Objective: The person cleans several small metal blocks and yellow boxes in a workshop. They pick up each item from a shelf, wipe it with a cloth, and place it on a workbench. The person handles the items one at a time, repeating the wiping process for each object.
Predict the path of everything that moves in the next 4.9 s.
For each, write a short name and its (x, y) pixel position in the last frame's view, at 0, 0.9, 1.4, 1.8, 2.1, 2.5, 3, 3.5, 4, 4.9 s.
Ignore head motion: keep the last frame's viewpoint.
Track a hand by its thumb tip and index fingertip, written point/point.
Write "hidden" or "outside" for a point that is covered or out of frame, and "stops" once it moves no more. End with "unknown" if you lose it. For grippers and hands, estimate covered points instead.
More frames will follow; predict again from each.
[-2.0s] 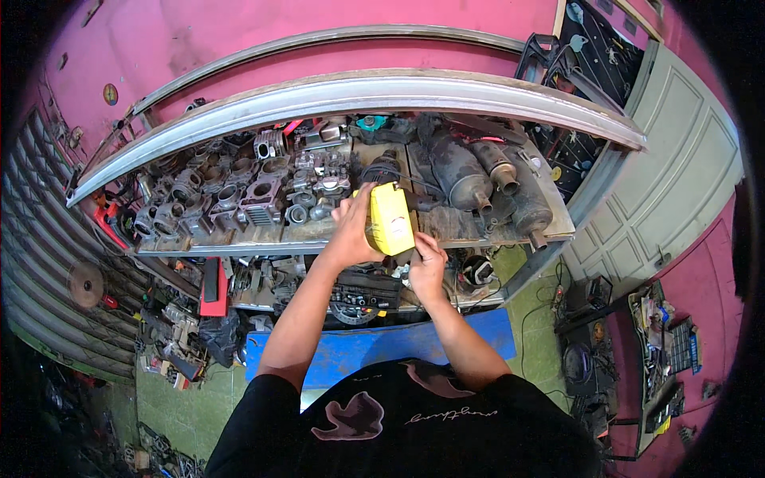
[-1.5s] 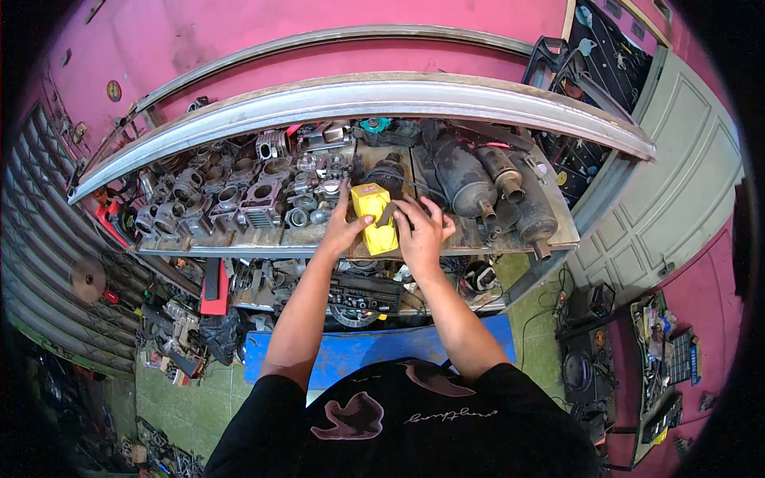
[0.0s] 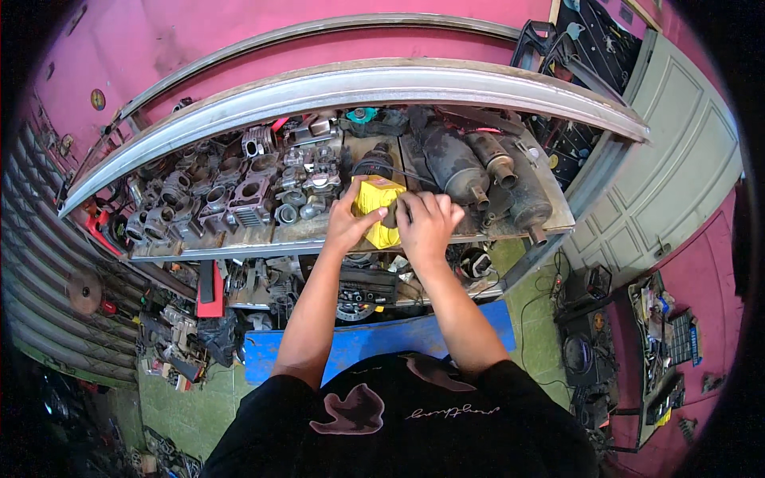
yellow battery: (379, 212) (378, 208) (380, 203) (381, 213) (372, 222) (374, 224) (372, 250) (376, 239) (375, 229) (371, 227)
brown cloth: (391, 215) (382, 224) (390, 241) (414, 229) (405, 234) (397, 227) (397, 227) (351, 238) (400, 227) (352, 215)
left hand: (381, 210)/(363, 179) (377, 208)/(360, 176) (383, 208)/(363, 176) (383, 222)/(356, 185) (377, 243)/(357, 198) (372, 252)/(348, 208) (372, 267)/(375, 256) (370, 270)/(360, 203) (369, 258)/(354, 195) (366, 260)/(351, 200)
right hand: (400, 209)/(403, 202) (394, 230)/(396, 223) (400, 243)/(403, 236) (421, 226)/(426, 220) (406, 214)/(411, 226) (392, 225)/(385, 237) (389, 278)/(386, 248) (387, 260)/(380, 199) (418, 222)/(422, 209) (378, 237)/(362, 216)

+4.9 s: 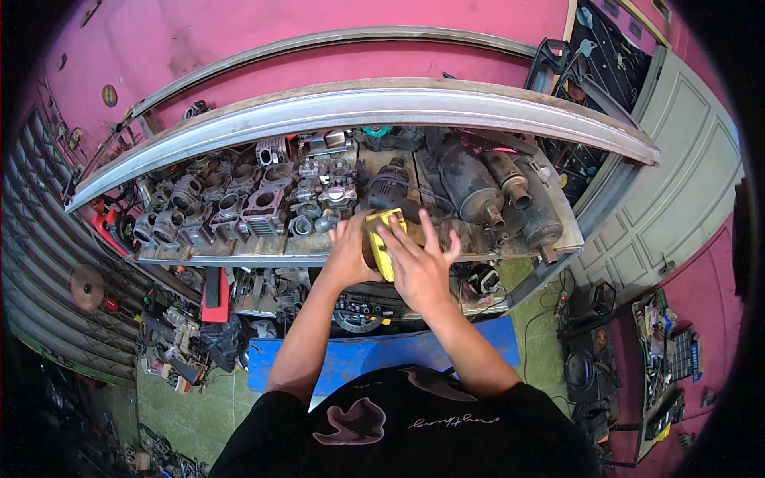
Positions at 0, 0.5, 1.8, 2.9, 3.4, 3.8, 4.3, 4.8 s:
yellow battery: (385, 241) (386, 237) (387, 234) (380, 227) (379, 230) (382, 229) (412, 317) (470, 415)
brown cloth: (373, 233) (369, 245) (376, 269) (405, 249) hidden hidden hidden hidden
left hand: (378, 274)/(366, 214) (379, 273)/(365, 210) (379, 271)/(364, 209) (391, 260)/(368, 217) (391, 258)/(348, 220) (371, 248)/(358, 201) (400, 311)/(401, 270) (460, 400)/(466, 378)
right hand: (393, 253)/(379, 232) (397, 257)/(380, 247) (409, 276)/(393, 273) (413, 242)/(412, 215) (399, 259)/(403, 209) (395, 257)/(403, 215) (424, 325)/(443, 287) (478, 420)/(492, 401)

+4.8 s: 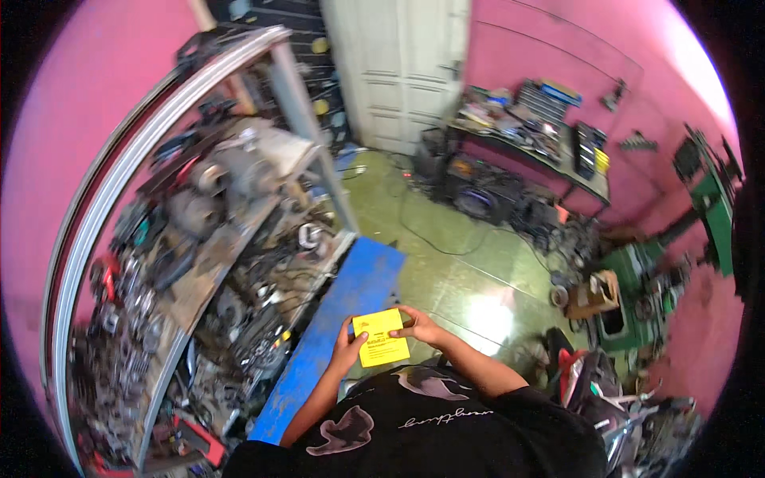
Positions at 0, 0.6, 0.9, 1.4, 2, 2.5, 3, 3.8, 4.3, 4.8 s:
yellow battery: (380, 337) (529, 306) (553, 280) (589, 198) (612, 152) (603, 142) stops
left hand: (366, 334)/(354, 315) (505, 305)/(505, 285) (531, 280)/(532, 262) (570, 206)/(571, 190) (597, 160)/(595, 145) (591, 149)/(590, 139) (587, 150)/(587, 138) (591, 156)/(591, 140) (589, 162)/(589, 158) (589, 155)/(588, 152)
right hand: (391, 334)/(389, 309) (526, 317)/(533, 298) (547, 293)/(555, 278) (583, 216)/(590, 205) (609, 167)/(617, 152) (601, 158)/(605, 148) (596, 159)/(601, 151) (597, 162)/(603, 159) (597, 177)/(597, 162) (596, 172)/(596, 156)

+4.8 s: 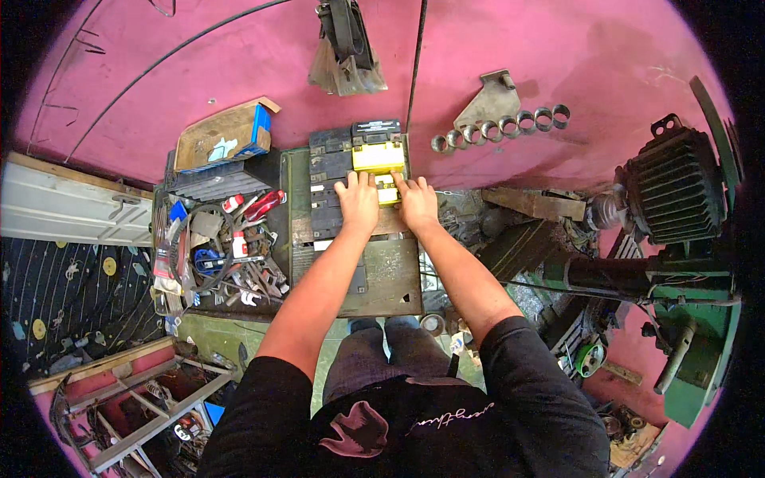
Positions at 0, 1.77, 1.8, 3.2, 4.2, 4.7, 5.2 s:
black battery with white label: (357, 280) (355, 282) (356, 284) (386, 219) stops
left hand: (370, 191)/(369, 177) (350, 297)/(333, 276) (352, 298)/(336, 276) (401, 236)/(366, 233) (385, 274)/(368, 259) (319, 382)/(310, 377) (342, 449)/(345, 450)
right hand: (404, 203)/(395, 170) (369, 294)/(374, 260) (372, 296)/(378, 261) (401, 236)/(409, 199) (402, 271)/(407, 250) (372, 337)/(365, 327) (314, 377)/(310, 371)

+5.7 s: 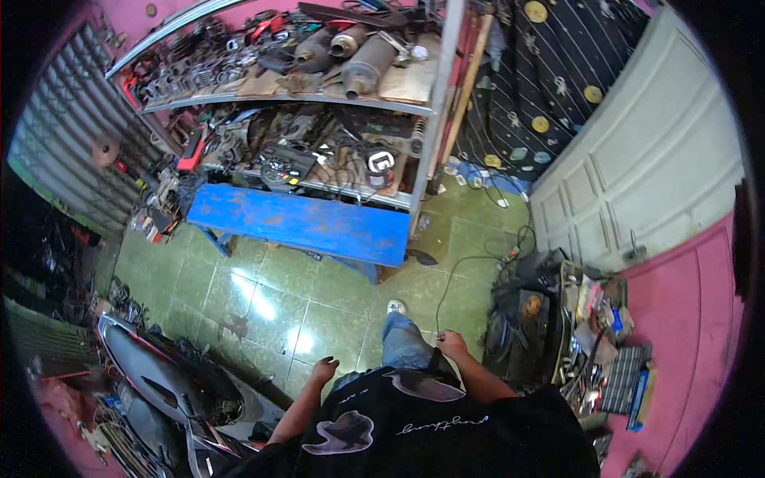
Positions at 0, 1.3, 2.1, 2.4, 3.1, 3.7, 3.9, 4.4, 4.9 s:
brown cloth: hidden (294, 106) (428, 252) (464, 334) (508, 383) (546, 403) (548, 418) (551, 444) (542, 417)
left hand: (338, 360)/(331, 358) (294, 113)/(296, 93) (424, 233)/(421, 238) (464, 317)/(467, 314) (496, 383)/(498, 382) (534, 405)/(551, 396) (539, 417)/(553, 410) (542, 440)/(554, 430) (554, 397)/(548, 397)
right hand: (435, 340)/(437, 336) (301, 111)/(300, 101) (439, 278)/(448, 273) (472, 359)/(468, 357) (505, 388)/(510, 388) (536, 410)/(538, 408) (541, 425)/(543, 422) (541, 451)/(549, 446) (536, 433)/(539, 431)

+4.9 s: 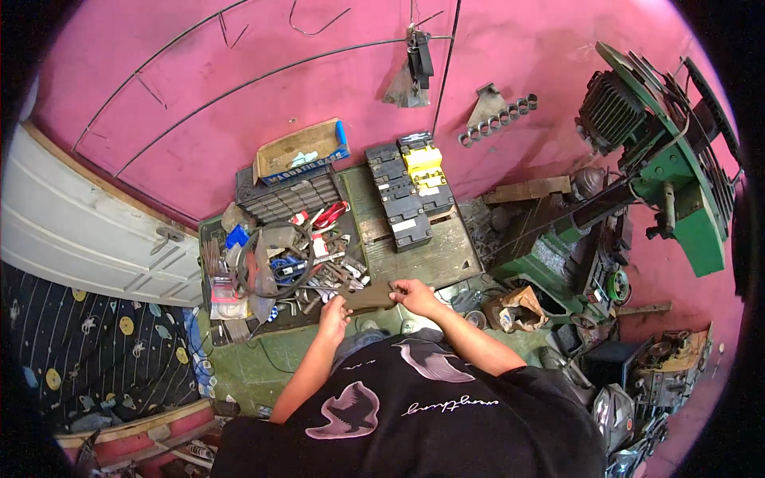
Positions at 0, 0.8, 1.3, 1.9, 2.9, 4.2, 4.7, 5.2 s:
left hand: (340, 296)/(344, 298) (403, 249)/(393, 241) (401, 248)/(388, 243) (399, 250)/(388, 227) (401, 252)/(384, 227) (387, 217)/(372, 204) (392, 218)/(385, 197) (360, 288)/(350, 269)
right hand: (389, 296)/(388, 287) (425, 244)/(413, 223) (420, 248)/(411, 227) (418, 252)/(421, 218) (418, 255)/(420, 218) (406, 220)/(412, 193) (405, 213)/(408, 189) (382, 286)/(362, 272)

